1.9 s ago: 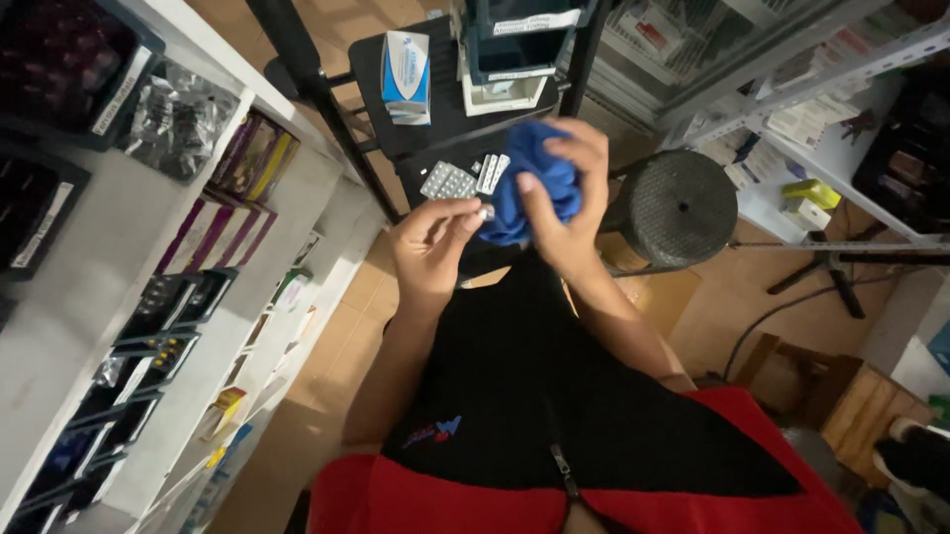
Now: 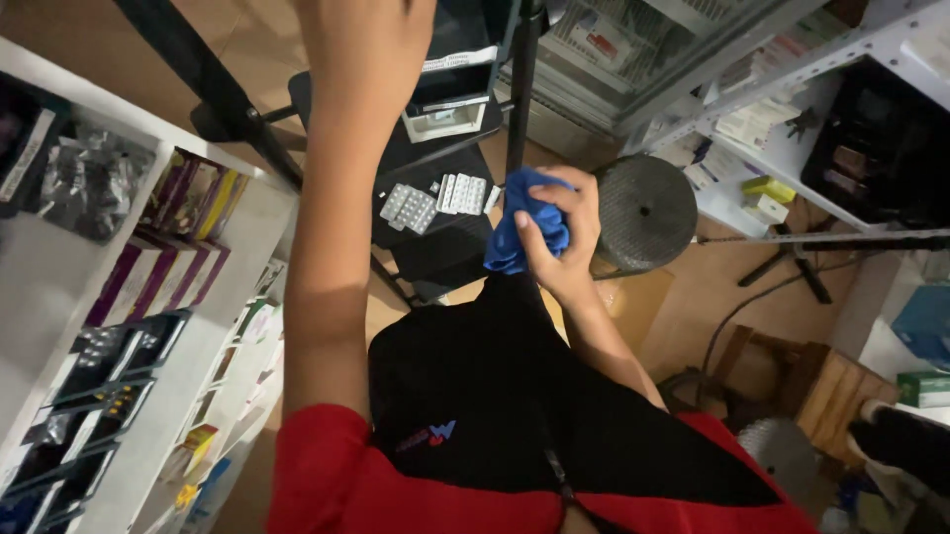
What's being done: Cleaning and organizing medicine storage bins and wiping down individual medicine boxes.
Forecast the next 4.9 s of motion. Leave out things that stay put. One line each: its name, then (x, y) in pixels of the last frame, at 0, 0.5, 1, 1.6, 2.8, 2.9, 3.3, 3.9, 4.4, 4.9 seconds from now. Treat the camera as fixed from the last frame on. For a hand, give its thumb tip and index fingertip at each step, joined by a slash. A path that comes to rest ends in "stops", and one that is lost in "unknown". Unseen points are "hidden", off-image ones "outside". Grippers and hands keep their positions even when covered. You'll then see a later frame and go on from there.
blue cloth: (525, 223) (505, 234) (495, 257) (514, 273) (509, 279) (509, 279) (521, 225) (508, 240) (493, 239) (504, 237)
small cut blister piece: hidden hidden hidden hidden hidden hidden (465, 180) (469, 217) (467, 233) (458, 217)
right hand: (518, 213)/(533, 191) (483, 234)/(503, 190) (477, 258)/(504, 215) (498, 275)/(523, 238) (497, 280)/(522, 245) (495, 280)/(519, 244) (501, 226)/(545, 198) (500, 227)/(539, 197) (476, 244)/(495, 211) (486, 236)/(507, 206)

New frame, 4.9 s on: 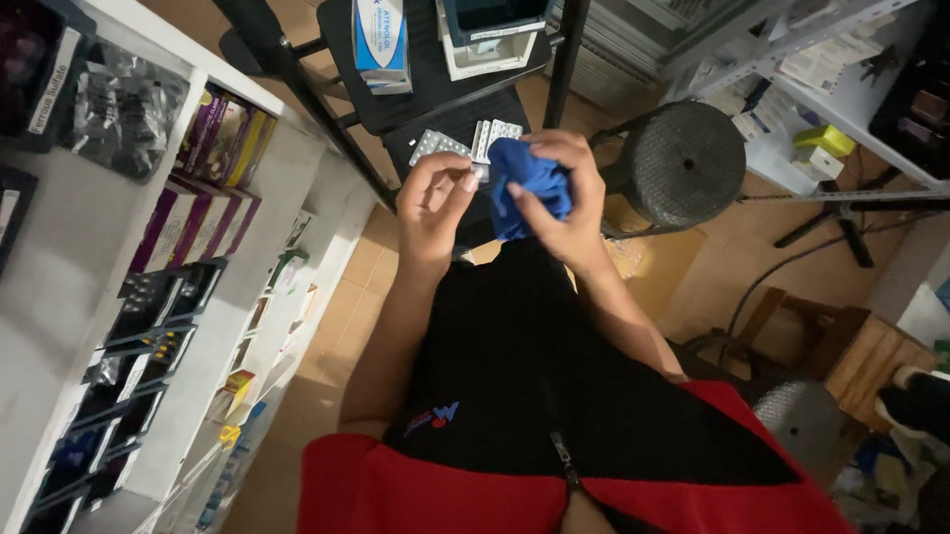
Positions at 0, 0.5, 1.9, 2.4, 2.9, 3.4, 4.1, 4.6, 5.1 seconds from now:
blue cloth: (525, 187) (518, 194) (527, 237) (529, 170) (538, 191) (550, 202) (561, 199) (570, 214) (586, 189)
narrow blister strip: (494, 125) (494, 125) (494, 125) (494, 125) (494, 125) (494, 125) (494, 125) (534, 126) (575, 128)
right hand: (507, 187)/(527, 154) (501, 192)/(517, 161) (518, 236)/(535, 206) (522, 182)/(525, 148) (533, 198)/(539, 167) (542, 202)/(549, 172) (552, 200)/(561, 171) (562, 212)/(573, 184) (575, 185)/(596, 160)

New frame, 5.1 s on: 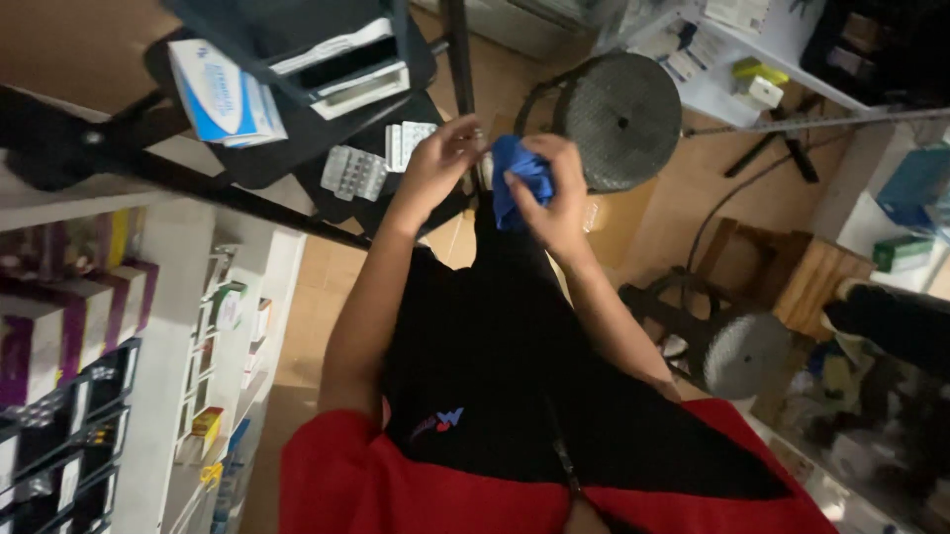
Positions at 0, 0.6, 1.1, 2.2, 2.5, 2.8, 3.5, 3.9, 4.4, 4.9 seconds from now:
blue cloth: (518, 179) (479, 189) (483, 177) (456, 236) (443, 252) (476, 203) (435, 255) (472, 210) (470, 225) (482, 209)
narrow blister strip: (479, 144) (427, 181) (390, 199) (394, 212) (395, 216) (411, 238) (405, 220) (405, 236) (416, 246) (429, 252)
left hand: (490, 152)/(474, 120) (420, 170)/(451, 136) (355, 189)/(389, 140) (395, 247)/(421, 163) (354, 225)/(398, 147) (388, 226)/(427, 170) (361, 216)/(412, 154) (387, 218)/(408, 187) (437, 226)/(433, 201) (430, 221)/(425, 204)
right hand: (506, 176)/(523, 146) (463, 184)/(484, 149) (461, 182)/(475, 142) (435, 236)/(438, 198) (434, 258)/(436, 217) (465, 209)/(469, 171) (437, 262)/(429, 222) (460, 209)/(474, 170) (456, 231)/(478, 182) (469, 211)/(491, 178)

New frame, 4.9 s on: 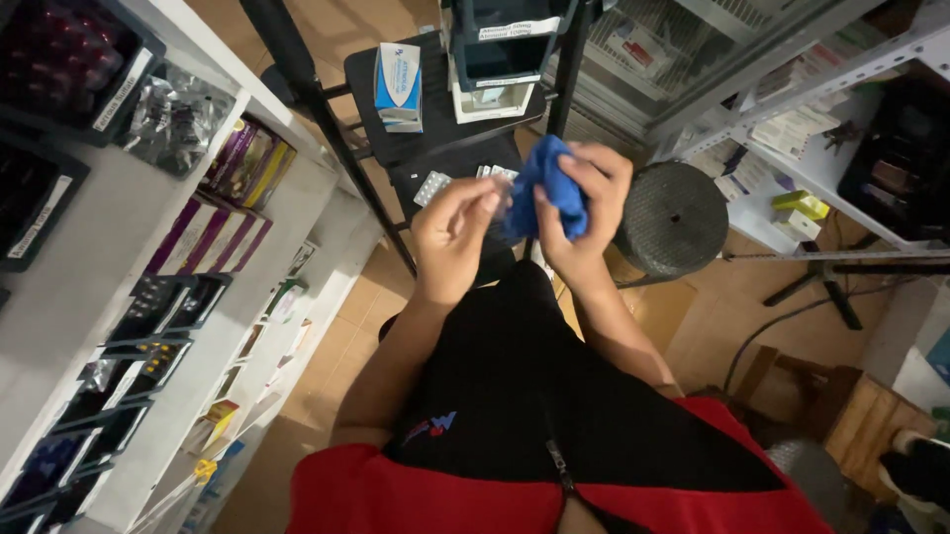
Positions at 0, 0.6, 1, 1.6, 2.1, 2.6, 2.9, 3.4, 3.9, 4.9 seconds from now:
blue cloth: (543, 190) (561, 196) (533, 231) (549, 218) (534, 257) (536, 264) (534, 271) (564, 280) (590, 284) (587, 270)
narrow blister strip: (500, 200) (477, 110) hidden hidden hidden hidden hidden hidden hidden hidden
white and silver blister pack: (498, 189) (498, 189) (498, 189) (498, 189) (488, 165) (501, 202) hidden hidden hidden (585, 226)
left hand: (496, 196)/(495, 180) (492, 115)/(491, 98) unknown
right hand: (532, 191)/(557, 163) (555, 188)/(579, 161) (526, 226)/(542, 195) (540, 214)/(552, 183) (529, 251)/(535, 223) (531, 257)/(538, 228) (527, 264)/(536, 239) (557, 269)/(567, 246) (584, 271)/(596, 247) (580, 262)/(591, 237)

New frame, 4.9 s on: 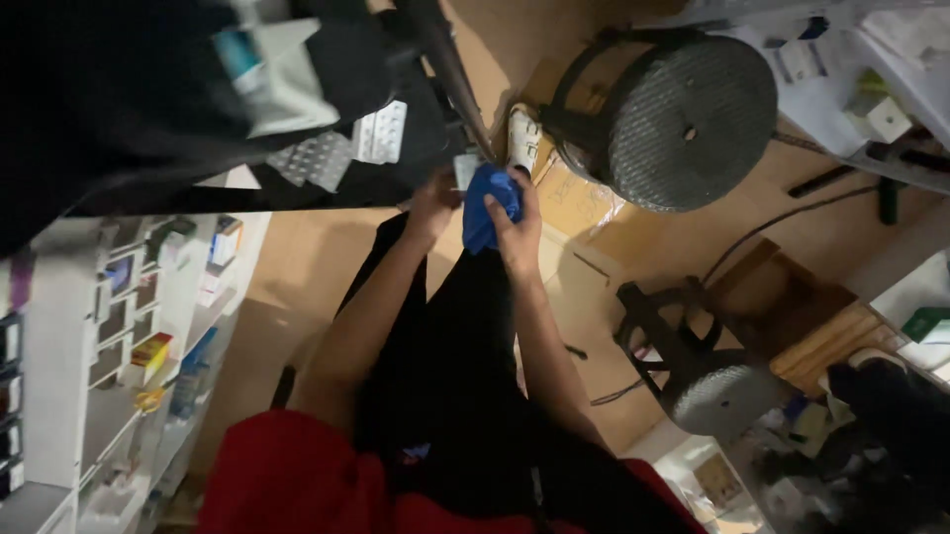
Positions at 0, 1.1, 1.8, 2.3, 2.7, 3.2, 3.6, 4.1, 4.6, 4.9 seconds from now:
blue cloth: (488, 206) outside (362, 71) (355, 70) (341, 129) (387, 212) (278, 144) (329, 77) (371, 60) (367, 110)
left hand: (453, 179)/(453, 170) (335, 119)/(304, 10) (259, 90)/outside (190, 136)/outside (186, 165)/outside (360, 135)/(414, 58) (101, 65)/outside (130, 10)/outside (328, 73)/outside outside
right hand: (483, 195)/(506, 166) outside (344, 68)/outside (314, 55)/outside (318, 127)/(305, 70) (368, 234)/(450, 131) (252, 184)/(239, 86) (311, 72)/outside (356, 43)/outside (359, 96)/(368, 33)

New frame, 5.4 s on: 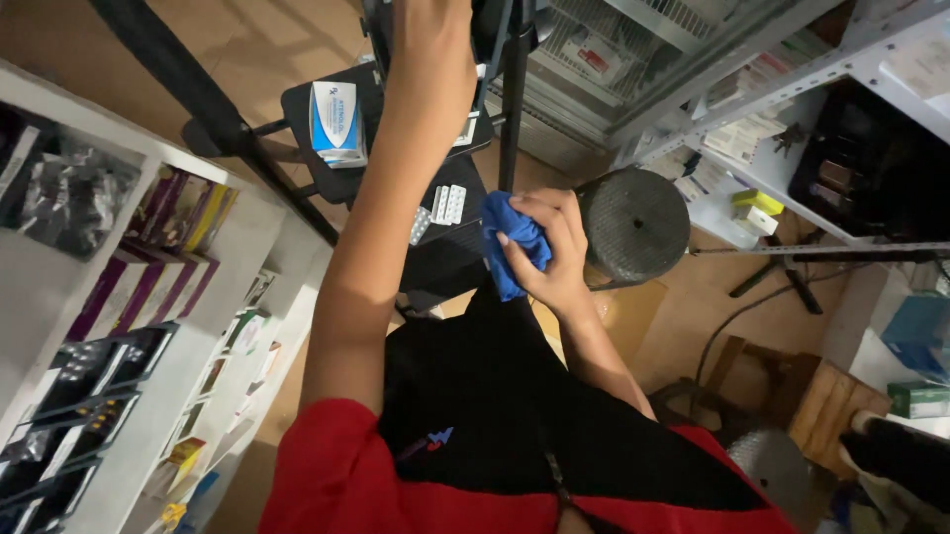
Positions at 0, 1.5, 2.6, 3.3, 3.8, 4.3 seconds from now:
blue cloth: (512, 242) (541, 240) (580, 255) (579, 292) (572, 288) (585, 267)
white and silver blister pack: (454, 205) (474, 185) (581, 208) (556, 236) (560, 234) (546, 255)
left hand: (459, 26)/outside (471, 199)/(464, 191) (549, 260)/(560, 233) (555, 236)/(559, 215) (534, 256)/(558, 240) (527, 265)/(546, 259)
right hand: (502, 236)/(514, 205) (531, 231)/(548, 203) (560, 250)/(598, 219) (561, 301)/(596, 265) (554, 294)/(580, 257) (573, 266)/(601, 229)

